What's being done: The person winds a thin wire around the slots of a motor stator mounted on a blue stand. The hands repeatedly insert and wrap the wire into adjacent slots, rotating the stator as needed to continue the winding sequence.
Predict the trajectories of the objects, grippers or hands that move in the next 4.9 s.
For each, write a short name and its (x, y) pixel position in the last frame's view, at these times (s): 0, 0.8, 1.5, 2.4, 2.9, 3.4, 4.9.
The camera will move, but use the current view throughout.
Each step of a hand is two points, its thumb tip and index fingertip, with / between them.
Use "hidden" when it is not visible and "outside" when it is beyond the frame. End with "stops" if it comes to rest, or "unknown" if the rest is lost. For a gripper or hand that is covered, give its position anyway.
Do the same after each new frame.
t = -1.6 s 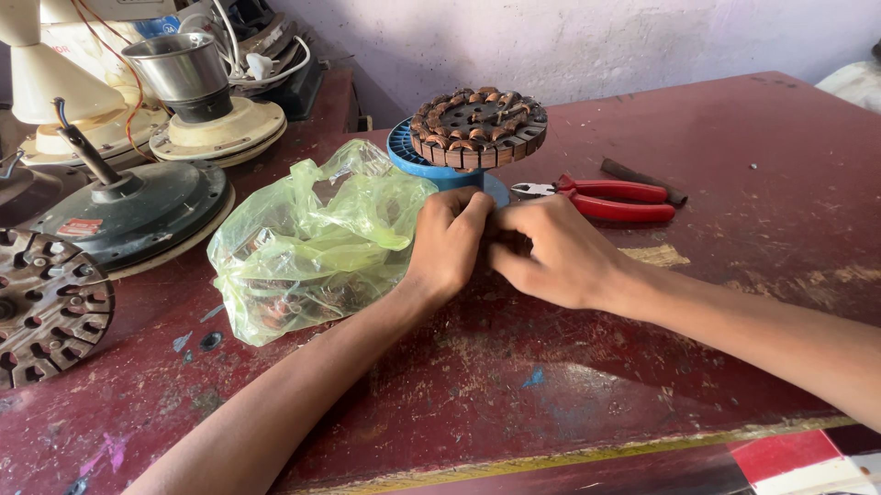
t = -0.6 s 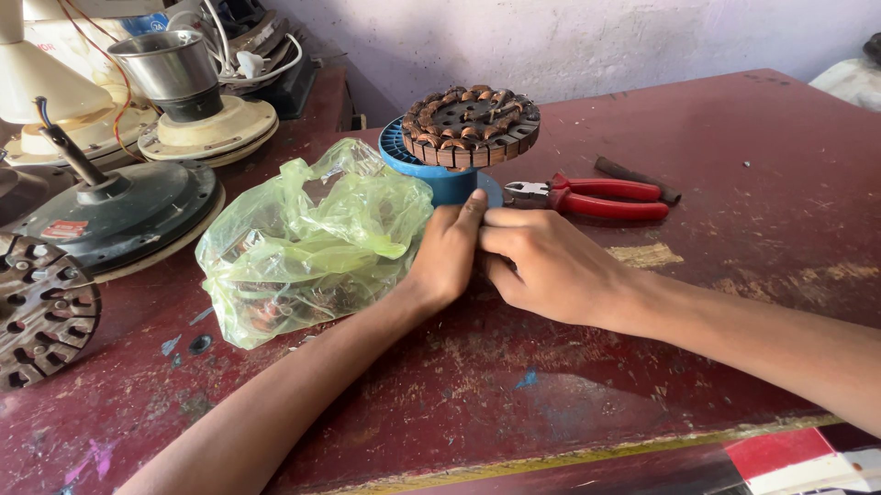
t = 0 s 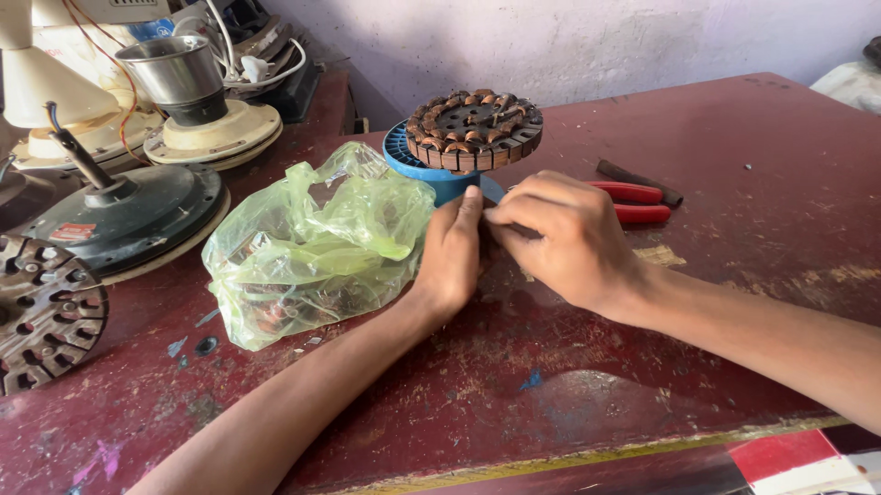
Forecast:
left hand: (470, 188)/(493, 224) (464, 193)/(491, 237) (452, 200)/(484, 222) (447, 187)/(487, 253) (454, 204)/(480, 240) (482, 220)/(494, 261) (476, 205)/(475, 252)
right hand: (500, 227)/(497, 214) (495, 241)/(477, 224) (481, 288)/(482, 262) (490, 280)/(489, 266) (472, 269)/(483, 244) (496, 177)/(456, 200) (481, 210)/(463, 162)

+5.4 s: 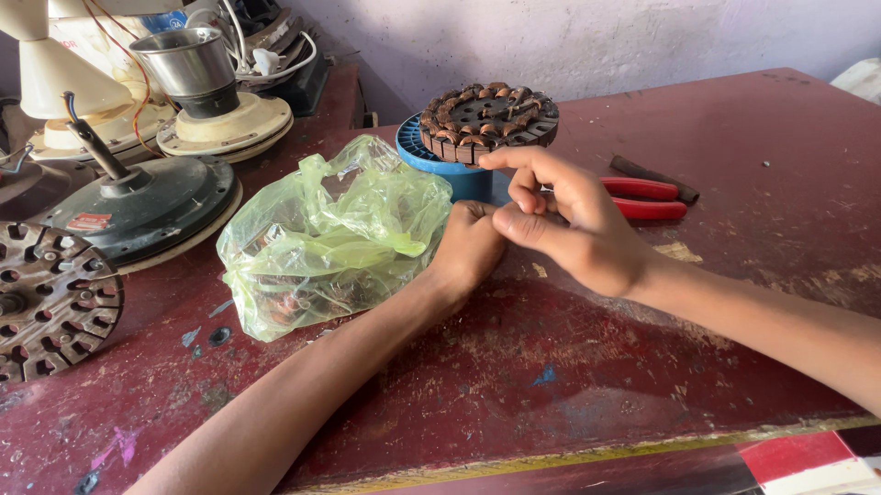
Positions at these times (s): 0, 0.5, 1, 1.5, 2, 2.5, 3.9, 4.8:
thin dark wire: hidden (519, 210) (516, 209) (526, 205) (515, 204) hidden (526, 236) (526, 260)
left hand: (518, 208)/(515, 240) (544, 237)/(517, 267) (542, 223)/(512, 271) (545, 212)/(519, 265) (522, 211)/(502, 260) (524, 244)/(528, 249) (539, 294)/(509, 306) (553, 271)/(522, 284)
right hand: (501, 221)/(481, 169) (515, 176)/(496, 175) (507, 173)/(485, 152) (520, 155)/(494, 144) (511, 158)/(491, 151) (489, 206)/(486, 216) (505, 164)/(492, 183) (512, 166)/(503, 173)

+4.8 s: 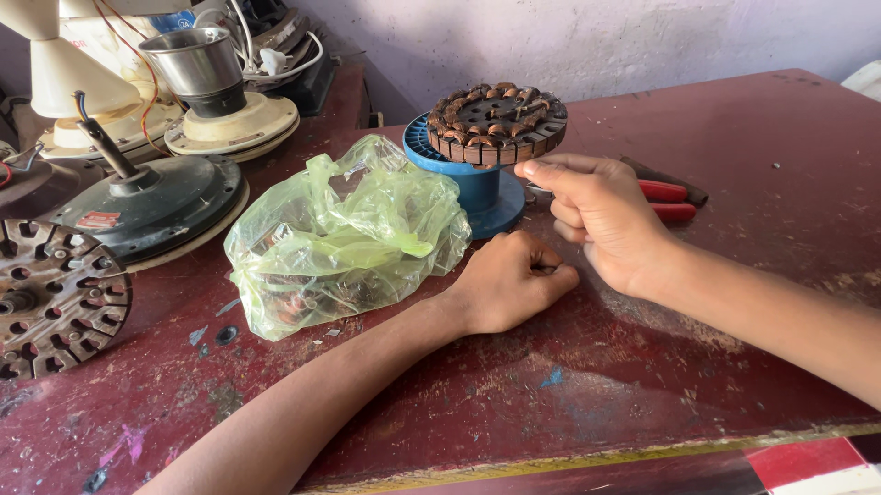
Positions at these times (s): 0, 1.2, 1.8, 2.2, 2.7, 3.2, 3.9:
left hand: (572, 278)/(539, 290) (559, 304)/(524, 312) (559, 310)/(521, 318) (559, 309)/(541, 295) (568, 317)/(534, 317) (562, 317)/(549, 299) (553, 325)/(521, 325)
right hand: (534, 171)/(523, 179) (509, 201)/(496, 158) (506, 209)/(499, 160) (485, 232)/(479, 171) (492, 236)/(483, 181) (483, 242)/(477, 209) (517, 188)/(501, 201)

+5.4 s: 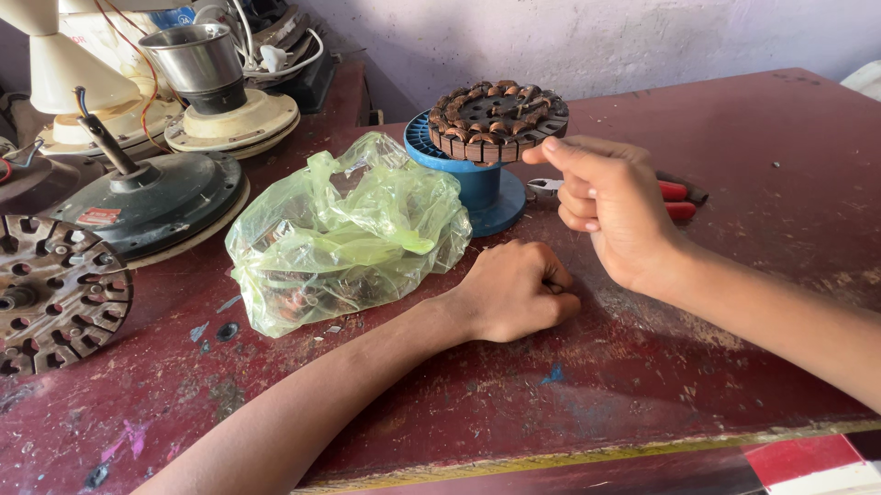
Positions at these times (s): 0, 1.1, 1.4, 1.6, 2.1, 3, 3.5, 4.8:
thin dark wire: (573, 250) (576, 237) (573, 242) (570, 243) hidden hidden hidden (496, 180)
left hand: (569, 307)/(566, 302) (563, 308)/(555, 306) (562, 313)/(561, 306) (560, 312)/(557, 307) (556, 301)/(537, 301) (474, 202)/(510, 201) (487, 209)/(513, 225) (500, 183)/(520, 207)
right hand: (552, 145)/(531, 163) (574, 126)/(555, 143) (563, 131)/(533, 126) (559, 136)/(523, 123) (546, 147)/(552, 124) (525, 242)/(513, 218) (532, 262)/(526, 255) (551, 170)/(565, 164)

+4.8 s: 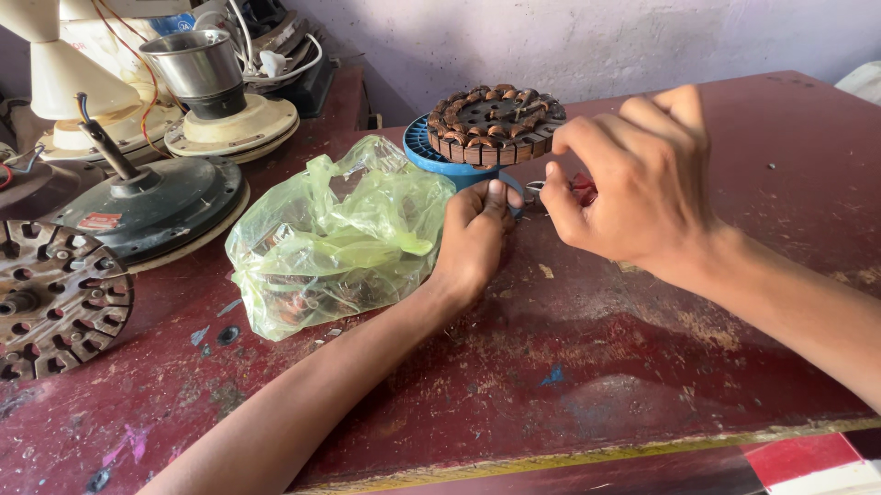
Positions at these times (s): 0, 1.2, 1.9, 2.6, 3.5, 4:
thin dark wire: (498, 176) (501, 175) (499, 198) (495, 170) (491, 174) (479, 182)
left hand: (502, 179)/(522, 203) (489, 183)/(523, 215) (495, 178)/(523, 219) (484, 171)/(514, 199) (485, 182)/(505, 208) (482, 187)/(507, 208)
right hand: (554, 164)/(568, 159) (525, 251)/(523, 241) (525, 259)/(531, 259) (520, 239)/(510, 237) (521, 240)/(496, 235) (508, 244)/(496, 237)

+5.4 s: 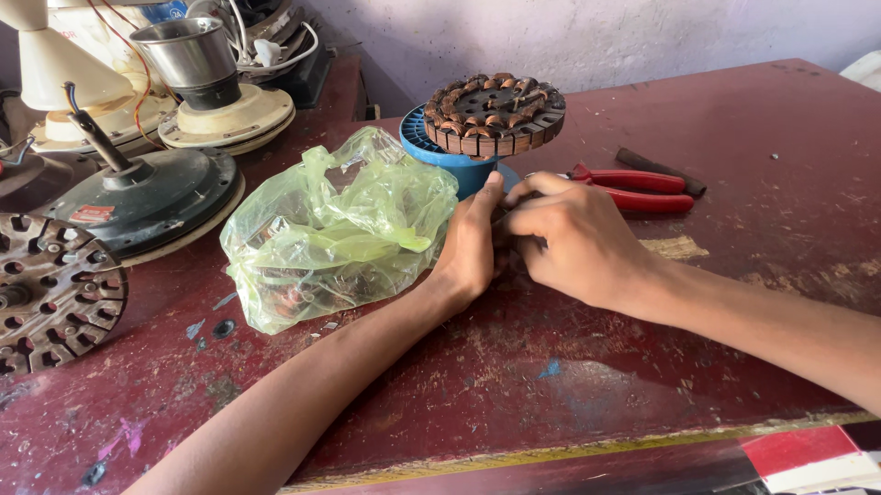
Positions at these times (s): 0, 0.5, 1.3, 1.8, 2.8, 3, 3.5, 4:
thin dark wire: (496, 169) (487, 182) (491, 177) (495, 180) (490, 171) (495, 169) (493, 207) (495, 208)
left hand: (488, 177)/(515, 211) (488, 186)/(504, 229) (500, 182)/(509, 200) (511, 185)/(512, 199) (483, 182)/(504, 222) (490, 181)/(507, 221) (463, 161)/(482, 213) (486, 187)/(478, 222)
right hand: (530, 238)/(520, 239) (515, 238)/(510, 222) (505, 248)/(507, 222) (511, 245)/(524, 225) (509, 245)/(502, 236) (505, 243)/(507, 229) (501, 225)/(509, 204) (507, 226)/(501, 210)

